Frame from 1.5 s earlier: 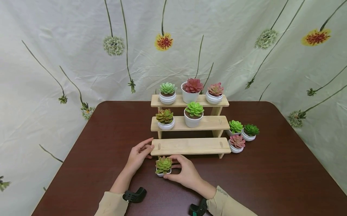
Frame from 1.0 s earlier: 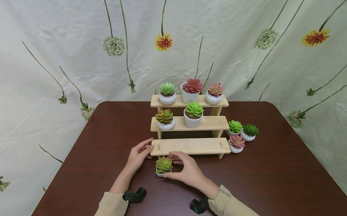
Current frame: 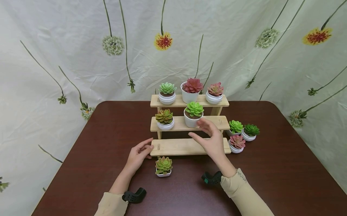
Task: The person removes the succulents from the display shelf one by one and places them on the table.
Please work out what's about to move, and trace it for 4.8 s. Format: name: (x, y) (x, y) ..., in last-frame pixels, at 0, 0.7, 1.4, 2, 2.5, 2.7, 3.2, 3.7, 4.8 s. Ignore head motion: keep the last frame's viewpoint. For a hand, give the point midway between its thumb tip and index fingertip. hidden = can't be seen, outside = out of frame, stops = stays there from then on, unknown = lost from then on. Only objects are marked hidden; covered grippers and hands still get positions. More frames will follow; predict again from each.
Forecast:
bright green succulent in large white pot: (194, 114) (194, 114) (194, 115) (192, 124) (189, 141) (188, 148) (187, 158) (186, 163) (185, 165)
right hand: (188, 126) (190, 117) (189, 117) (186, 126) (183, 144) (182, 150) (181, 160) (180, 164) (179, 163)

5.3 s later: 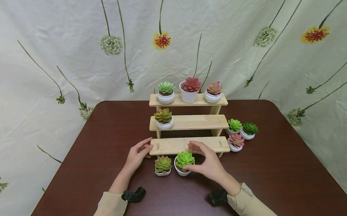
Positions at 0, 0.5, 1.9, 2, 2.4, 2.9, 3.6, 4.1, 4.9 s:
olive-brown succulent in ribbed white pot: (164, 119) (164, 119) (164, 119) (164, 119) (164, 119) (166, 119) (178, 123) (188, 131) (199, 150)
right hand: (180, 154) (176, 134) (162, 121) (161, 120) (161, 121) (163, 121) (174, 126) (184, 134) (195, 153)

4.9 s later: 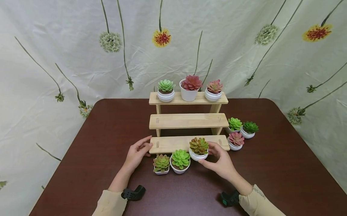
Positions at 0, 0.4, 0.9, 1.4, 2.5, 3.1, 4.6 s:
olive-brown succulent in ribbed white pot: (199, 149) (201, 155) (202, 160) stops
right hand: (195, 151) (197, 157) (198, 162) (197, 163) (207, 135) (215, 102) (212, 92)

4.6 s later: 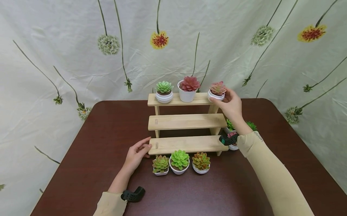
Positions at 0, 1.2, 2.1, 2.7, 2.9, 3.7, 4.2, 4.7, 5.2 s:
pink succulent in ribbed white pot: (217, 92) (251, 120) (256, 139) (253, 144) stops
right hand: (210, 93) (244, 119) (249, 138) (246, 142) (246, 142) (249, 122) (239, 108) (226, 98) (208, 92)

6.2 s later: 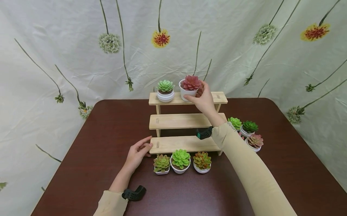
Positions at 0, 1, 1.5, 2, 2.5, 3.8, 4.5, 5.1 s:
dark red succulent in large white pot: (190, 88) (205, 90) (227, 95) (247, 105) (264, 114) (271, 131) (269, 133) (269, 132)
right hand: (185, 88) (198, 92) (219, 96) (240, 106) (256, 114) (264, 131) (264, 130) (262, 113)

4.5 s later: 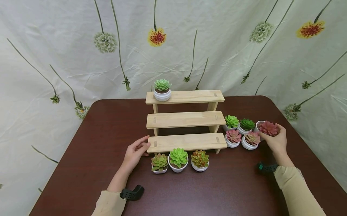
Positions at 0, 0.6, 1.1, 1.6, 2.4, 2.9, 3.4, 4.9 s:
pale green succulent in ribbed white pot: (162, 90) (162, 90) (162, 90) (162, 90) (162, 90) (162, 90) (163, 90) (197, 94)
right hand: (261, 127) (258, 111) (240, 98) (217, 89) (180, 87) (166, 92) (157, 91) (189, 96)

